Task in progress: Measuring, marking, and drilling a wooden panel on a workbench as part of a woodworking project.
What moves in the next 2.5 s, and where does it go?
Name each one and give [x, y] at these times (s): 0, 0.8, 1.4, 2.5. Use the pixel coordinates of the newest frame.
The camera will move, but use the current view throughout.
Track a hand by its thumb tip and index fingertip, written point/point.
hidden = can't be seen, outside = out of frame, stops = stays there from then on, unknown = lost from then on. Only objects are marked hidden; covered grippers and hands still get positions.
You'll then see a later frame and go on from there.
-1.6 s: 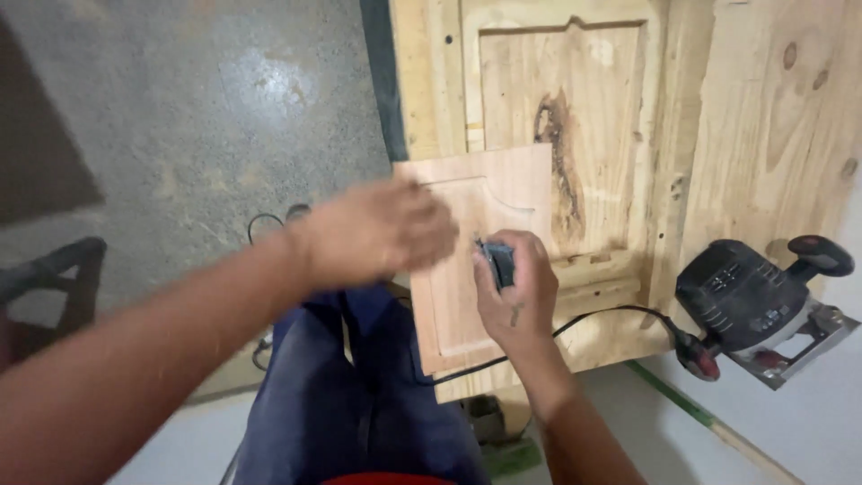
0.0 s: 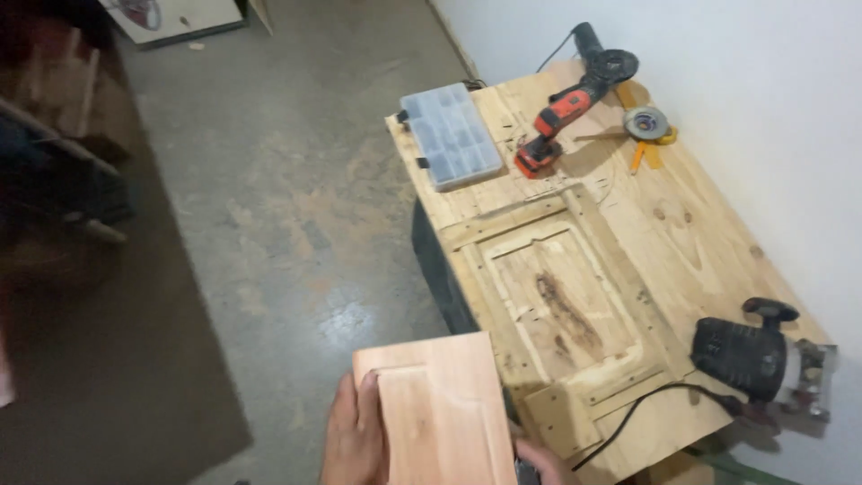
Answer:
small wooden panel with routed groove: [434, 424] [353, 289] [413, 241] [467, 258]
dark gray sandpaper piece: [527, 473] [471, 375] [477, 331] [454, 402]
left hand: [381, 406]/[376, 385] [352, 343]/[336, 311] [336, 208]/[343, 197] [403, 229]/[403, 223]
right hand: [501, 476]/[505, 431] [443, 357]/[453, 342] [454, 298]/[456, 286] [473, 374]/[470, 369]

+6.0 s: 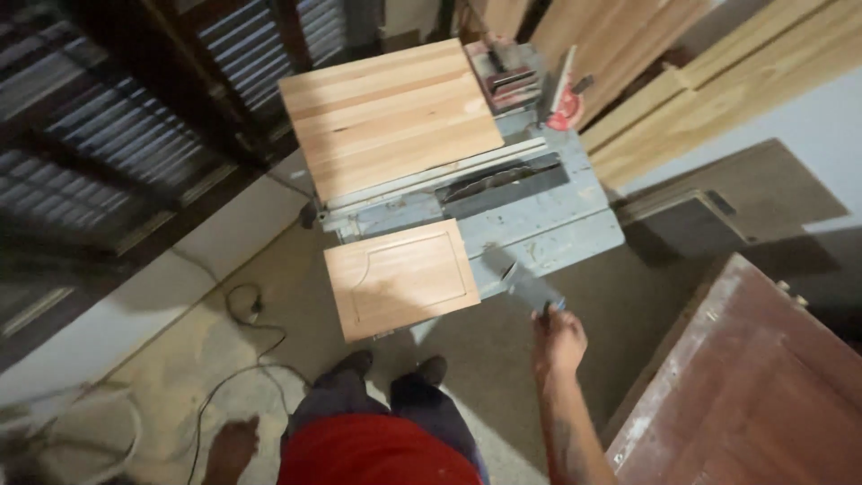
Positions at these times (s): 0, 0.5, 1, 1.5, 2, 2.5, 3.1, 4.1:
dark gray sandpaper piece: [533, 290] [498, 219] stops
left hand: [259, 430]/[259, 419] outside/[254, 465] [319, 337]/[314, 333] [337, 323]/[338, 326] [344, 312]/[337, 303] [352, 310]/[332, 302] [341, 338]/[334, 329] [345, 353]/[342, 343]
right hand: [548, 309]/[551, 318] [472, 290]/[476, 273] [472, 295]/[471, 287] [471, 294]/[476, 288] [465, 284]/[462, 274] [465, 285]/[467, 273] [465, 285]/[468, 273] [470, 301]/[472, 280]

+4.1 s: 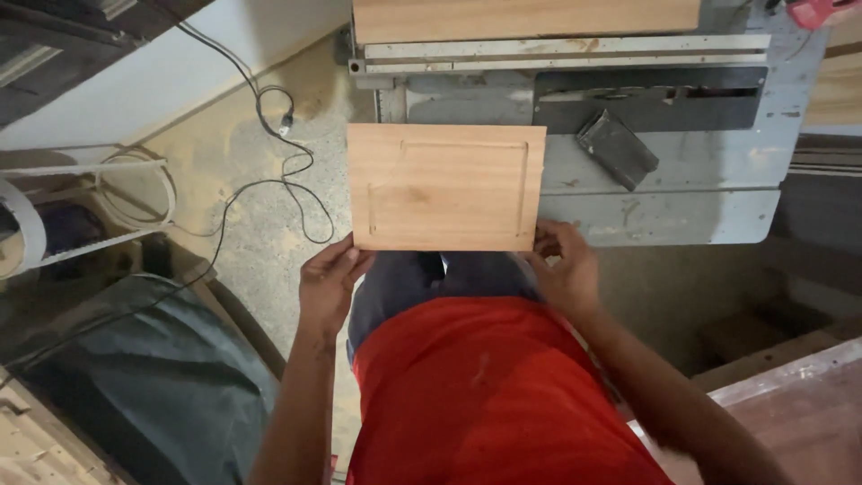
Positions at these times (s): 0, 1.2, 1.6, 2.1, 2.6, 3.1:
small wooden panel with routed groove: [446, 187] [588, 139] [604, 96] [589, 84] [577, 90] [485, 186]
left hand: [354, 252]/[353, 237] [558, 258]/[533, 153] [596, 213]/[589, 93] [577, 165]/[563, 79] [565, 179]/[552, 78] [415, 253]/[414, 212]
right hand: [522, 250]/[537, 223] [772, 236]/[706, 163] [741, 211]/[708, 132] [728, 204]/[700, 122] [707, 209]/[682, 130] [495, 281]/[513, 219]

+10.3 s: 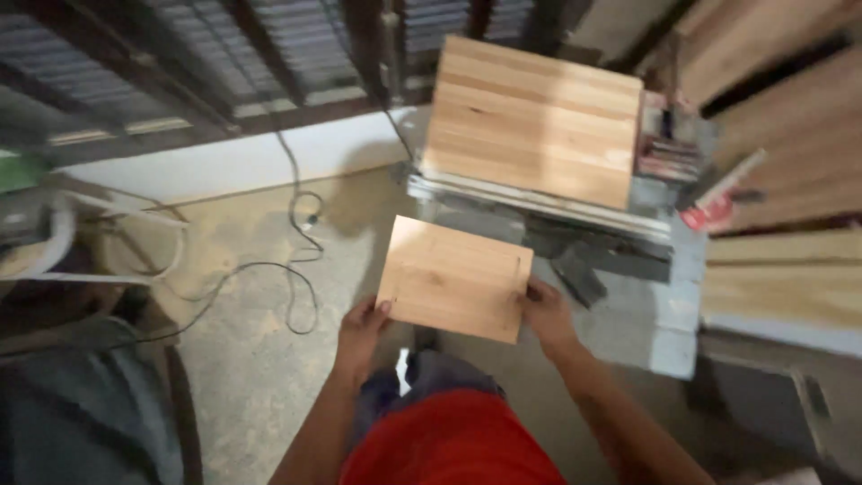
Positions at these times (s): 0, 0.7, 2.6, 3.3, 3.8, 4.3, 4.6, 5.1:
small wooden panel with routed groove: [455, 279] outside hidden hidden outside outside outside outside
left hand: [386, 305]/[390, 306] outside unknown
right hand: [515, 295]/[511, 290] [199, 460]/[189, 435] outside outside outside outside outside outside

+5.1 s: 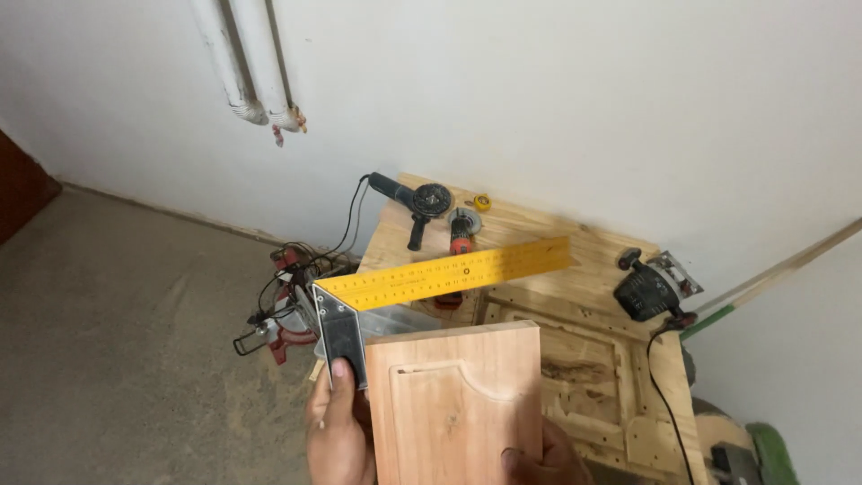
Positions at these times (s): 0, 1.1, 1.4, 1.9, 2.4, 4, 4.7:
small wooden panel with routed groove: [455, 411] [441, 441] [436, 444] [443, 452] [439, 448] [562, 228] [547, 185]
yellow try square with black handle: [424, 279] [430, 332] [430, 338] [439, 336] [434, 331] hidden hidden
left hand: [336, 361]/[358, 346] [328, 411]/[349, 414] [326, 417]/[342, 414] [324, 418]/[343, 409] [321, 411]/[345, 407] unknown
right hand: [506, 448]/[490, 418] [496, 477]/[469, 423] [491, 484]/[471, 434] [496, 481]/[493, 439] [488, 474]/[485, 441] [581, 233]/[586, 230] [560, 180]/[566, 179]

